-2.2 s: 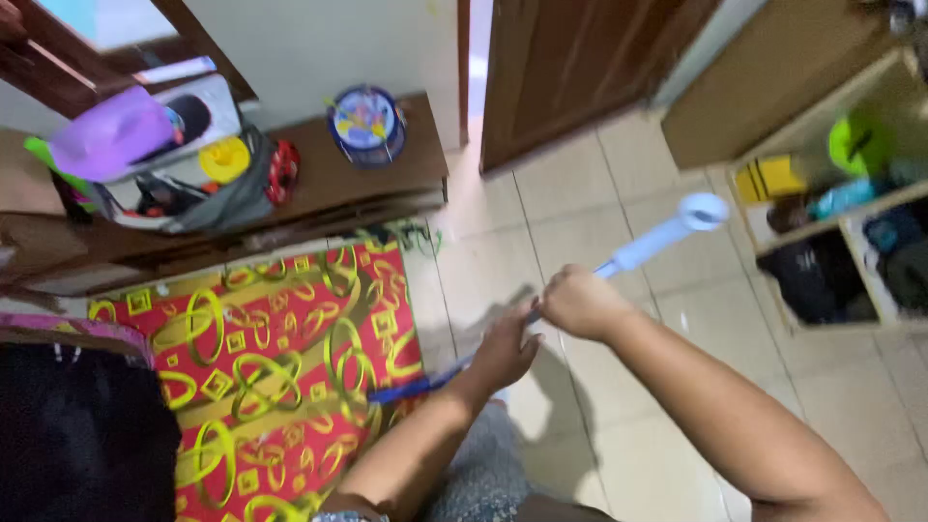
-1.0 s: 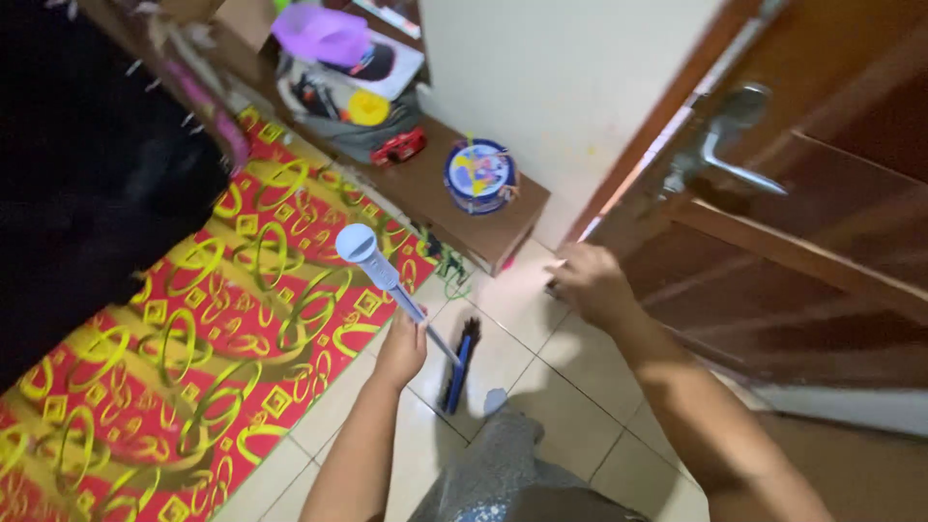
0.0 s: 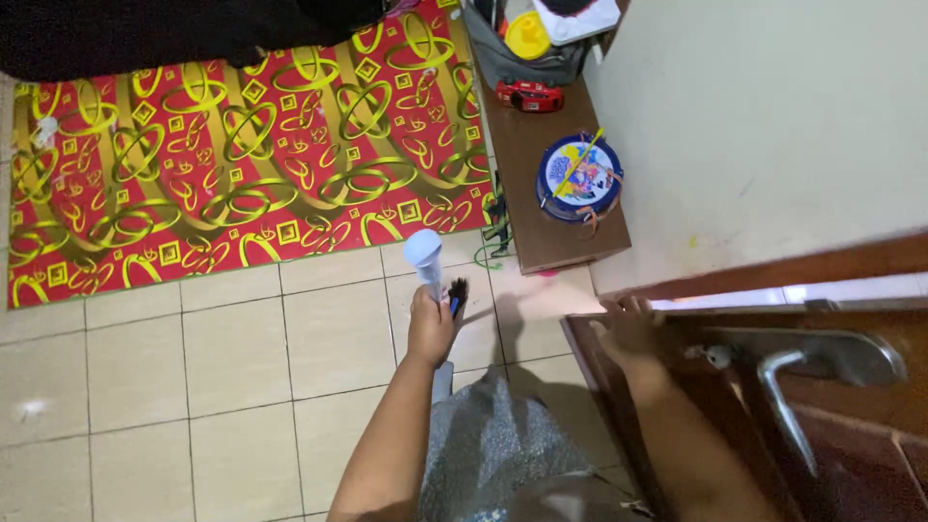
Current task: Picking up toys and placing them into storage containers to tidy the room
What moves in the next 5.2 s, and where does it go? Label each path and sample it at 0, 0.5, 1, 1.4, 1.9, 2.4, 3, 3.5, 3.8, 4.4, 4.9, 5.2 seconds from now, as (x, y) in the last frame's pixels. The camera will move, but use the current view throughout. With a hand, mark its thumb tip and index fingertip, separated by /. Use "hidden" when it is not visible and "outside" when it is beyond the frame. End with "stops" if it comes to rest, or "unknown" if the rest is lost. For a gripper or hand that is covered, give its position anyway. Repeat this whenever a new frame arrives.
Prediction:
blue broom with black bristles: (435, 293) (421, 280) (362, 249) (359, 250) (354, 269) (356, 264) (373, 195) (428, 181) (442, 228) (490, 231) (395, 230) (392, 236)
brown wooden door: (790, 435) (579, 317) stops
black and green toy rifle: (497, 218) (497, 218) (497, 218) (494, 226) (484, 234) (457, 204) (533, 73) (590, 54) (596, 59) (561, 49) (629, 14) (548, 45)
green rope: (489, 249) (489, 249) (489, 249) (489, 249) (472, 215) (416, 165) (496, 68) (532, 66) (541, 58) (476, 44) outside (508, 40)
clear plastic bag with pink toy: (548, 274) hidden hidden hidden hidden hidden (366, 246) (449, 144) (468, 175) (451, 166) (418, 184) (395, 180)
left hand: (447, 297)/(439, 292) (425, 285)/(428, 284) (390, 261)/(388, 262) (385, 262)/(381, 258) (392, 280)/(387, 282) (407, 293)/(409, 298) (409, 243)/(409, 245) (444, 223)/(444, 225) (461, 230)/(455, 236) (497, 238)/(495, 233) (421, 226)/(424, 225) (427, 233)/(425, 225)
right hand: (591, 325)/(600, 304) (508, 315)/(513, 289) (485, 272)/(496, 257) (481, 268)/(489, 252) (471, 275)/(470, 273) (482, 253)/(478, 255) (573, 183)/(569, 177) (592, 156)/(587, 148) (596, 157)/(594, 148) (557, 155)/(551, 153) (618, 138)/(618, 125) (578, 166)/(576, 155)

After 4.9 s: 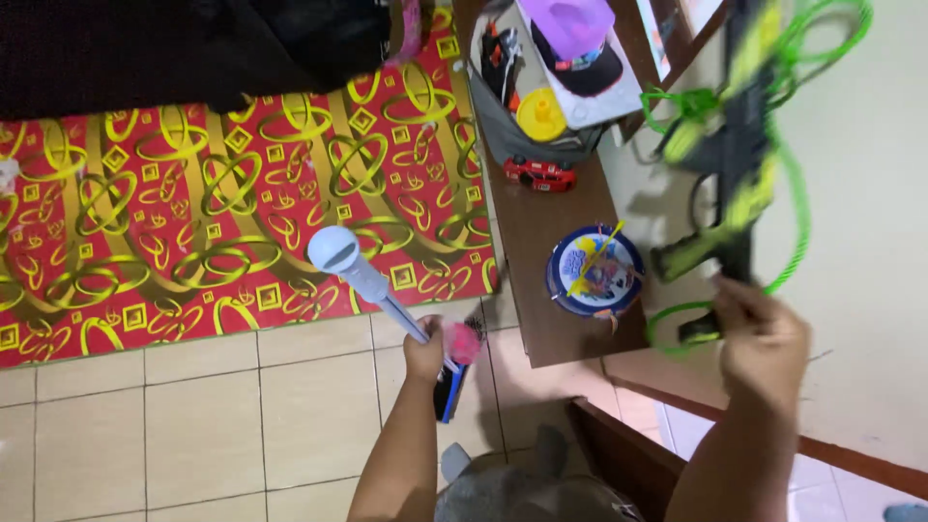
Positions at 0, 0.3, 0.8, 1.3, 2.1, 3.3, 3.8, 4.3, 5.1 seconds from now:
blue broom with black bristles: (409, 323) (407, 337) (474, 328) (493, 317) (493, 217) (535, 237) (688, 395) outside outside
black and green toy rifle: (740, 145) (622, 155) (518, 214) (536, 213) (610, 147) (598, 184) stops
green rope: (754, 94) (585, 157) (466, 226) (545, 194) (566, 150) (582, 135) stops
clear plastic bag with pink toy: (464, 341) (433, 317) (482, 389) (452, 308) (593, 185) (640, 185) stops
left hand: (440, 321)/(443, 319) (449, 338)/(446, 327) (494, 333)/(495, 319) (505, 329)/(504, 281) (515, 207)/(508, 197) (546, 241)/(562, 237) (680, 408)/(704, 419) outside outside
right hand: (717, 296)/(718, 280) (652, 308)/(651, 295) (531, 339)/(527, 314) (510, 340)/(558, 280) (599, 224)/(609, 182) (574, 249)/(590, 217) (740, 439)/(779, 413) outside outside

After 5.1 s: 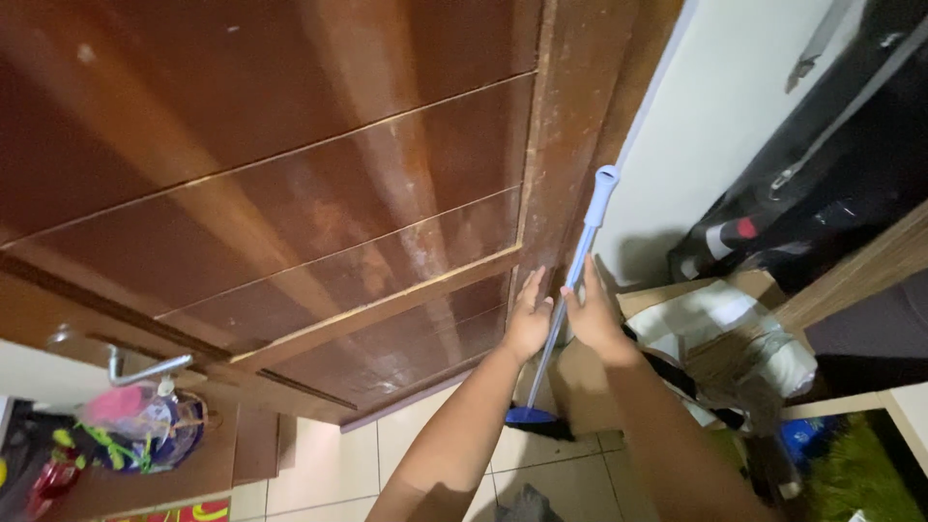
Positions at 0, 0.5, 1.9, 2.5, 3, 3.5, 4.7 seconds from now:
blue broom with black bristles: (563, 304) (478, 444) hidden hidden hidden hidden hidden
black and green toy rifle: (116, 442) (116, 442) outside outside outside outside outside
green rope: (99, 435) (99, 435) (99, 435) (99, 435) (99, 435) (99, 435) outside
clear plastic bag with pink toy: (123, 405) (123, 405) (123, 405) outside outside outside outside
left hand: (549, 300)/(544, 268) (319, 500)/(300, 476) outside outside outside outside outside
right hand: (565, 284)/(591, 251) (350, 480)/(336, 433) outside outside outside outside outside

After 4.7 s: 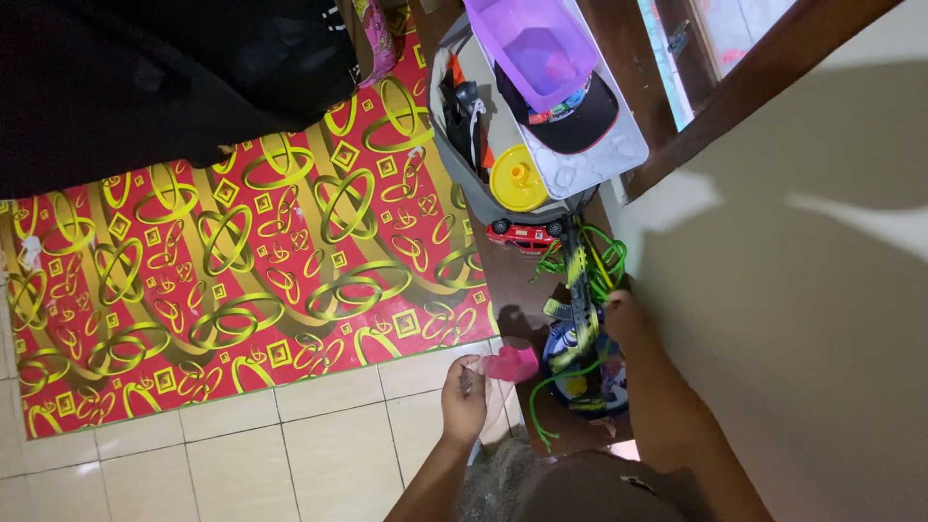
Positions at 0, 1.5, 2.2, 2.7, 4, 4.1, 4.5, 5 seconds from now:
green rope: (602, 276) hidden outside outside outside outside outside outside
clear plastic bag with pink toy: (508, 365) outside outside outside outside outside outside outside
left hand: (482, 368)/(480, 360) outside outside outside (733, 392)/(748, 355) (745, 357)/(759, 327) (763, 380)/(773, 324) outside

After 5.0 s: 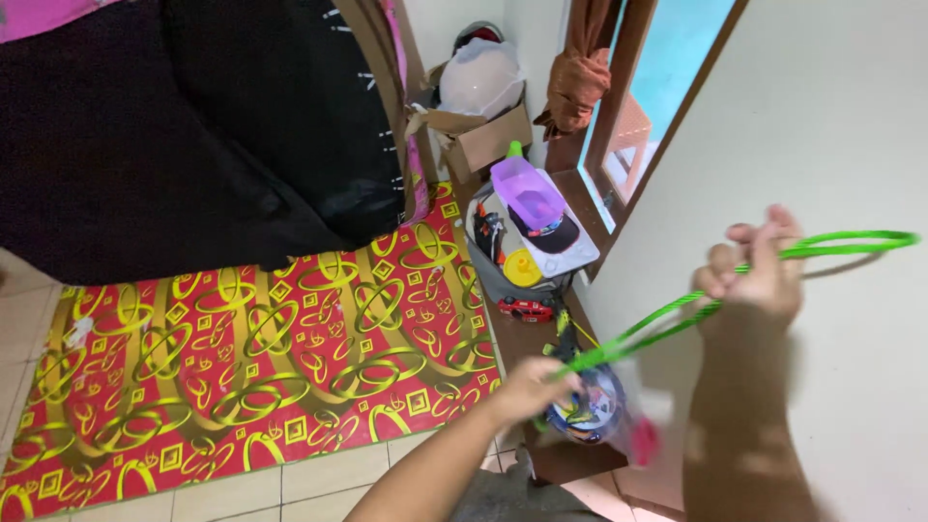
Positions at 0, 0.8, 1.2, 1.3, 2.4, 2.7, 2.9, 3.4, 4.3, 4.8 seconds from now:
green rope: (674, 316) (536, 318) (506, 340) (493, 311) (456, 386) (464, 349) (465, 363) (465, 369) outside outside
left hand: (575, 380)/(581, 387) (491, 300)/(508, 325) (508, 313)/(507, 341) (488, 307)/(495, 332) (401, 328)/(416, 341) (444, 380)/(427, 372) (444, 384)/(442, 378) (445, 360)/(443, 345) outside outside
right hand: (764, 226)/(769, 214) (531, 328)/(527, 313) (522, 363)/(521, 267) (496, 367)/(512, 275) (474, 339)/(480, 341) (472, 337)/(465, 337) (437, 375)/(420, 352) (470, 305)/(459, 335) (311, 519)/outside outside

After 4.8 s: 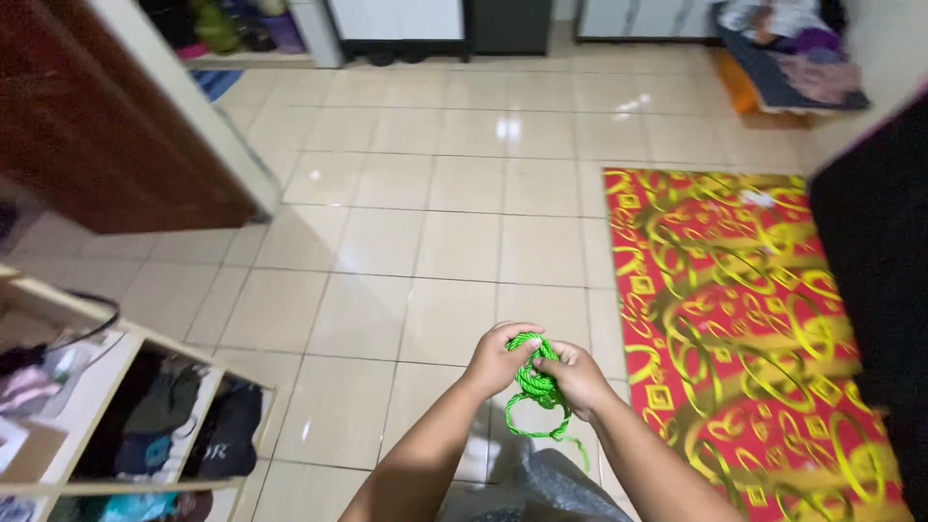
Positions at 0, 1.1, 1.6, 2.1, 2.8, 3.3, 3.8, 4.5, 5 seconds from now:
green rope: (536, 374) (367, 104) (384, 51) (373, 10) outside outside outside outside outside
left hand: (538, 341)/(543, 330) (366, 102)/(371, 92) (387, 72)/(386, 71) (357, 20)/(356, 16) outside outside outside outside outside
right hand: (534, 361)/(530, 346) (394, 127)/(383, 127) (400, 55)/(400, 73) (417, 21)/(419, 34) outside outside outside outside outside

